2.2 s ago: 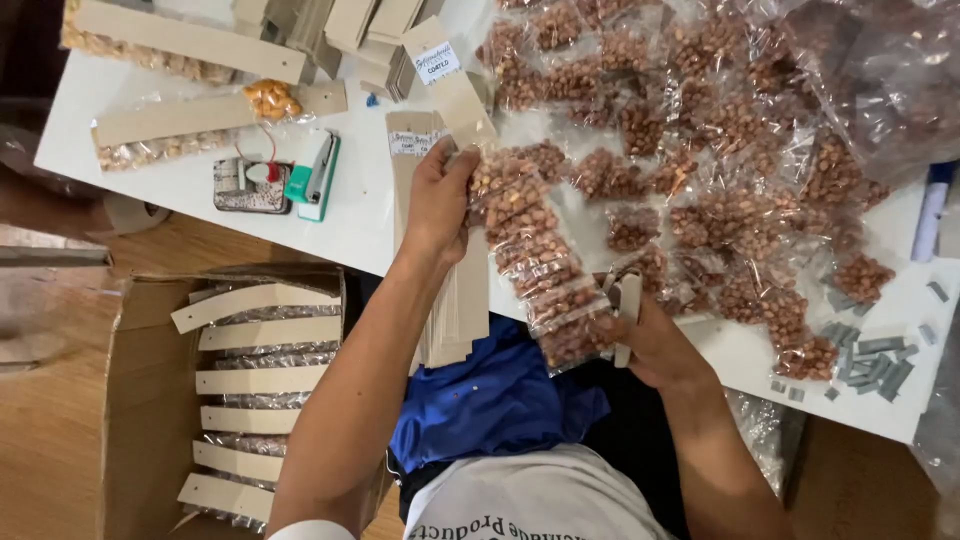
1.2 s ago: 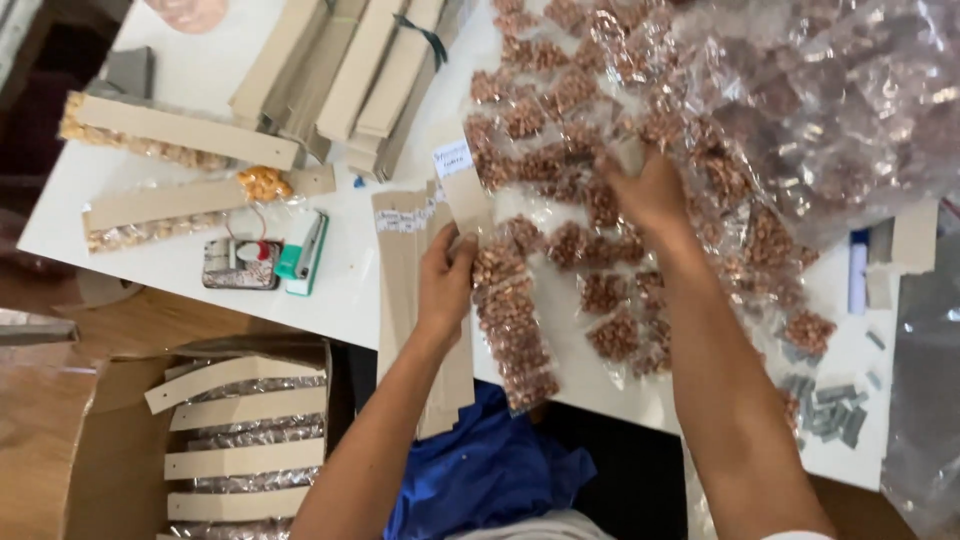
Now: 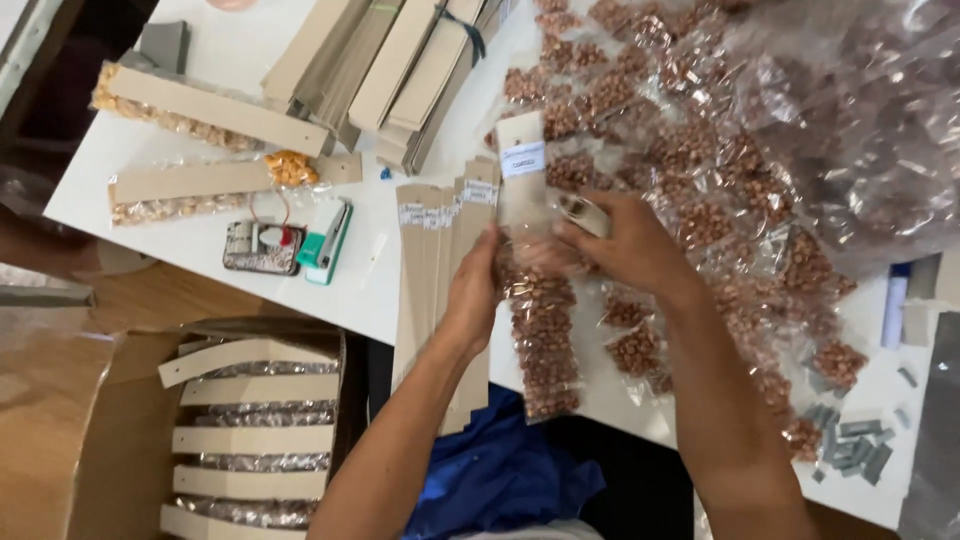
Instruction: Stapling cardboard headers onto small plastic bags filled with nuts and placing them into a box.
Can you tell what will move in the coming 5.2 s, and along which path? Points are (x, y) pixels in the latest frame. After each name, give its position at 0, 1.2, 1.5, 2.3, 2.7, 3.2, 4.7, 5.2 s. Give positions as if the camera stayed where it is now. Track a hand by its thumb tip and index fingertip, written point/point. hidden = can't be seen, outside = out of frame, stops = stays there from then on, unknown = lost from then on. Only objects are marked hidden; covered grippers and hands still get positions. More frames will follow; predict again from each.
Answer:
beige stapler: (585, 214) (568, 195) (551, 176) (670, 321) (685, 314) hidden (579, 323) (568, 316)
labelled cardboard strip with nut bags: (535, 267) (525, 276) (528, 284) (96, 409) (260, 362) stops
labelled cardboard header strip: (475, 278) (475, 278) (475, 278) (475, 278) (475, 278) (475, 278) (512, 223) (539, 213)
small bag of nuts: hidden hidden hidden (520, 271) (520, 271) (538, 276) (526, 373) (526, 350)
left hand: (494, 220)/(509, 219) (485, 217)/(487, 215) (502, 220)/(522, 229) (53, 455)/(109, 498) (341, 389)/(330, 357) (495, 383)/(458, 336) (527, 340)/(537, 328) (523, 342)/(520, 321)
right hand: (553, 229)/(562, 222) (546, 205)/(547, 190) (513, 200)/(540, 171) (663, 280)/(666, 282) (640, 311)/(646, 300) (535, 326)/(516, 299) (543, 332)/(561, 308) (595, 266)/(552, 251)

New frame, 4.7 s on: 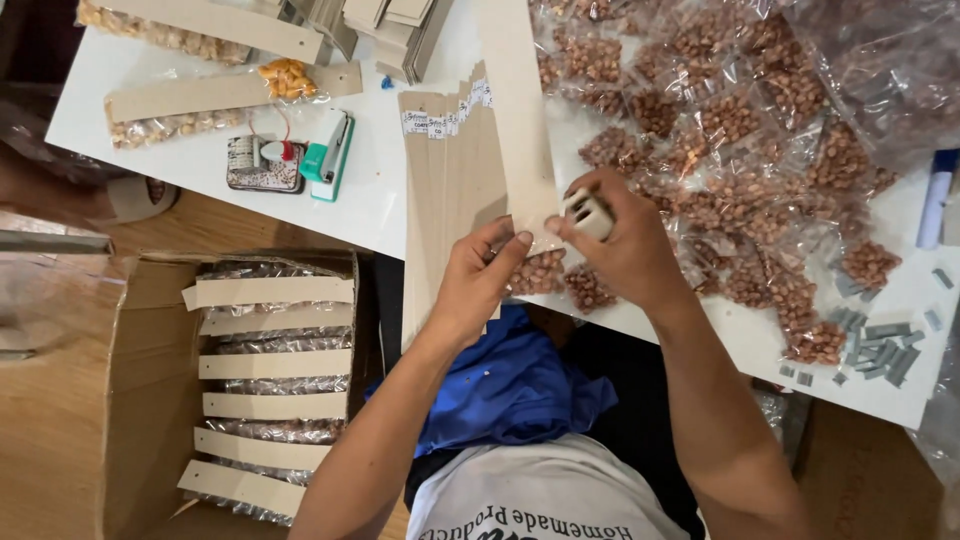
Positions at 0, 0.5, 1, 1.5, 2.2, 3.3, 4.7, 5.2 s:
beige stapler: (590, 214) (577, 194) (574, 339) (569, 337) (670, 309) (661, 243) (636, 222) (679, 197)
labelled cardboard header strip: (518, 105) (546, 88) (464, 101) (572, 107) (557, 128) (706, 149) (570, 158) (586, 116)
strip of staples: hidden hidden hidden hidden hidden hidden (944, 353) (644, 271)
small bag of nuts: (535, 272) (535, 246) (500, 263) hidden hidden hidden hidden hidden
small bag of nuts: (590, 287) (590, 287) (595, 292) (547, 282) (585, 295) hidden (605, 349) (616, 331)
left hand: (535, 229)/(546, 220) (531, 230)/(527, 210) (486, 231)/(496, 227) (549, 247)/(555, 264) (560, 274)/(567, 271) (626, 277)/(624, 267) (566, 301)/(570, 307) (595, 293)/(610, 295)
right hand: (552, 225)/(571, 199) (607, 126)/(561, 128) (579, 325)/(593, 311) (543, 314)/(560, 298) (668, 303)/(669, 257) (707, 182)/(643, 220) (912, 337)/(923, 342) (635, 274)/(651, 271)

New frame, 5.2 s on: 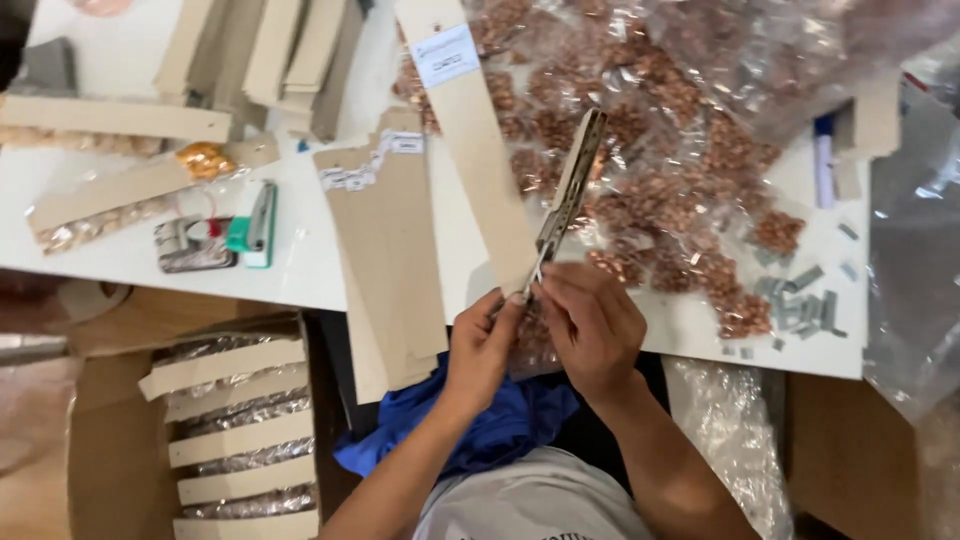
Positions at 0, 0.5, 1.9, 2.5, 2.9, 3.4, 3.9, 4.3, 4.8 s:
beige stapler: (564, 202) (571, 217) (551, 239) (639, 233) (566, 197) (639, 190) (508, 292) (526, 305) (562, 200)
labelled cardboard header strip: (473, 143) (471, 150) (586, 162) (479, 139) (503, 138) (533, 151) (495, 123) (510, 134) (557, 142)
small bag of nuts: (531, 337) (517, 331) hidden (511, 278) hidden hidden hidden hidden hidden
small bag of nuts: (615, 266) (615, 266) (615, 266) (563, 288) (524, 270) (541, 272) hidden hidden hidden
small bag of nuts: hidden hidden hidden (569, 205) (569, 205) (569, 205) (507, 232) (523, 243) (522, 242)
left hand: (517, 304)/(532, 303) (491, 299)/(507, 300) (532, 287)/(545, 283) (491, 234)/(487, 232) (507, 238)/(518, 270) (523, 247)/(532, 248) (487, 211)/(515, 206) (517, 227)/(525, 245) (552, 248)/(546, 240)
right hand: (532, 282)/(541, 277) (601, 157)/(613, 138) (580, 187)/(536, 236) (594, 252)/(584, 243) (532, 202)/(548, 200) (604, 183)/(623, 176) (530, 251)/(527, 257) (532, 257)/(528, 263) (573, 130)/(544, 183)

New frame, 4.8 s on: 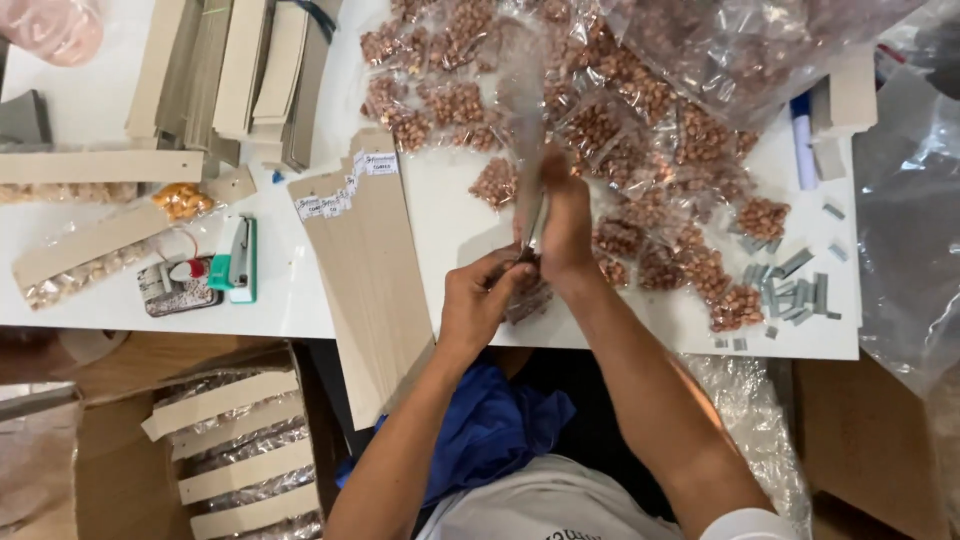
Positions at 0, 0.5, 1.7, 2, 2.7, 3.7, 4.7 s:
beige stapler: (533, 218) (591, 184) (642, 72) (577, 128) (471, 212) (551, 137) (509, 201)
labelled cardboard header strip: (525, 158) (462, 160) (438, 170) (428, 175) (444, 175) (443, 172) (455, 167)
small bag of nuts: hidden (571, 205) (471, 245) (470, 251) hidden hidden hidden
left hand: (531, 263)/(525, 255) (460, 212)/(477, 218) (444, 219)/(454, 205) (446, 223)/(454, 202) (457, 238)/(464, 212) (446, 234)/(455, 217) (461, 221)/(469, 199)
right hand: (535, 149)/(514, 202) (552, 185)/(563, 166) (577, 83)/(597, 74) (555, 153)/(574, 125) (465, 214)/(480, 198) (513, 151)/(536, 136) (485, 219)/(499, 186)

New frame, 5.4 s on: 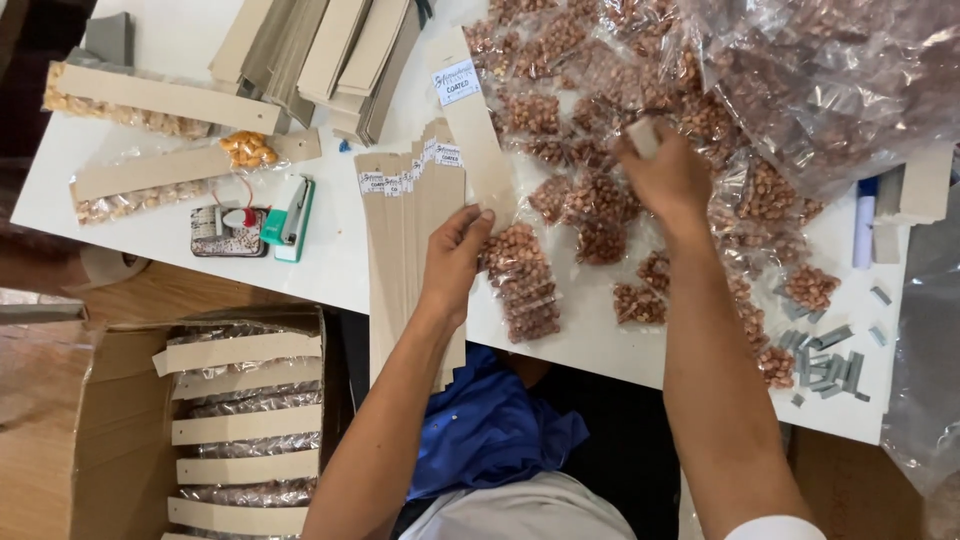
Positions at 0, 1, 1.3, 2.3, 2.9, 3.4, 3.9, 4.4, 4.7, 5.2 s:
beige stapler: (643, 137) (587, 365) (570, 367) (579, 154) (617, 108) (561, 157) (533, 144) (582, 158) (568, 110) (609, 124)
labelled cardboard header strip: (489, 180) (488, 199) (490, 200) (524, 172) (499, 186) (511, 185) (531, 203) (516, 202) (520, 213) (526, 226)
small bag of nuts: (639, 303) (562, 386) (539, 363) (537, 228) (515, 228) hidden hidden hidden hidden hidden
left hand: (487, 217)/(495, 207) (484, 213)/(478, 205) (484, 213)/(478, 204) (516, 202)/(521, 232) (490, 204)/(499, 212) (508, 190)/(521, 203) (516, 207)/(527, 210) (485, 162)/(494, 167) (497, 178)/(515, 204) (500, 193)/(516, 203)
right hand: (608, 151)/(643, 141) (587, 366)/(578, 352) (563, 364)/(566, 358) (544, 159)/(557, 166) (598, 125)/(627, 98) (527, 170)/(546, 166) (539, 80)/(521, 127) (563, 145)/(570, 137) (526, 118)/(537, 128) (605, 144)/(632, 107)

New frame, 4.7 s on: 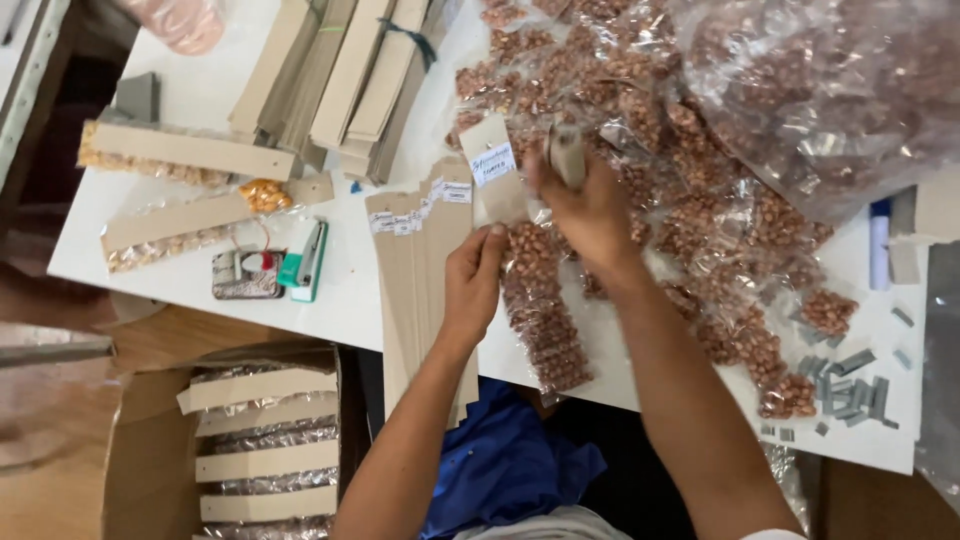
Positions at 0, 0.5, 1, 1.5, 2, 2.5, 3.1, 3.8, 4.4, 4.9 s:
beige stapler: (566, 154) (610, 157) (587, 172) (561, 171) (545, 164) (497, 484) (509, 473) (590, 406) (764, 63) (636, 148)
labelled cardboard header strip: (523, 255) (530, 265) (529, 261) (541, 266) (546, 264) (481, 264) (45, 502) hidden hidden hidden
small bag of nuts: hidden hidden (496, 433) (496, 433) (496, 433) (487, 444) (481, 453) (547, 409) hidden hidden
left hand: (499, 222)/(518, 246) (503, 235)/(519, 241) (490, 223)/(495, 208) (526, 224)/(533, 212) (524, 239)/(545, 238) (445, 251)/(465, 248) outside/(30, 538) (341, 390)/(345, 367) (505, 471)/(513, 465) (502, 420)/(493, 391)
right hand: (524, 166)/(537, 171) (607, 177)/(632, 140) (560, 193)/(565, 185) (514, 201)/(542, 188) (565, 118)/(536, 152) (528, 492)/(471, 451) (515, 485)/(481, 437) (553, 400)/(549, 387) (774, 37)/(795, 19) (613, 155)/(624, 116)

